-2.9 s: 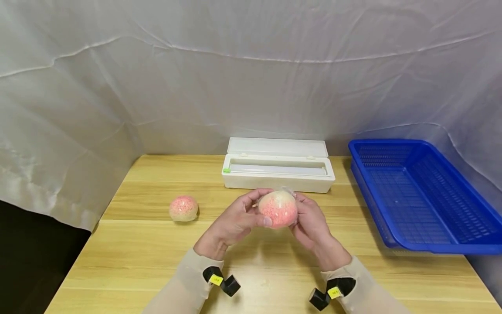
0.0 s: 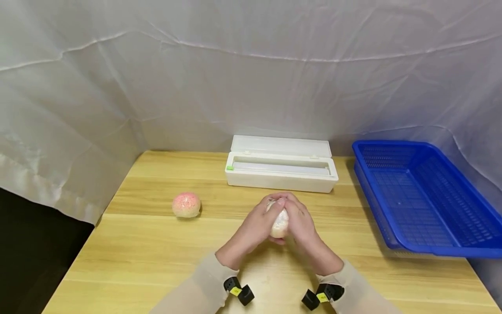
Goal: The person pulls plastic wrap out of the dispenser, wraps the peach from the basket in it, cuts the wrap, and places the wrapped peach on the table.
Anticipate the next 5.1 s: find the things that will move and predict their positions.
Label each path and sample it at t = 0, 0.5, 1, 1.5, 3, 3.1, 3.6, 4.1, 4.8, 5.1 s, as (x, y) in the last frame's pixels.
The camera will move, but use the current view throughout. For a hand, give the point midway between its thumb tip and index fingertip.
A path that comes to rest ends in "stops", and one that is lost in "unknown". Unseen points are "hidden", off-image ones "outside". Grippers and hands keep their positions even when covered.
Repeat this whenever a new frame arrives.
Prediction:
pink and cream peach in plastic wrap: (278, 219) (276, 218) (275, 215) (267, 207) (263, 209) (263, 209) (273, 200) stops
left hand: (286, 198) (279, 197) (279, 190) (269, 187) (265, 191) (265, 190) (268, 184) stops
right hand: (278, 197) (277, 197) (279, 198) (269, 201) (264, 210) (265, 210) (274, 198) (274, 200) stops

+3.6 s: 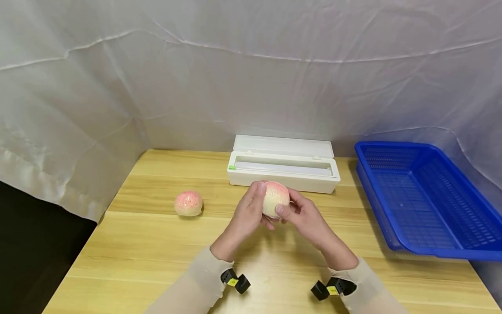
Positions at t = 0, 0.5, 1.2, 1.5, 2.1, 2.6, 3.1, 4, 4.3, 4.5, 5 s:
left hand: (271, 184) (271, 184) (272, 188) (271, 187) (278, 193) (277, 192) (283, 194) (279, 193) (278, 191) (274, 185) (270, 184)

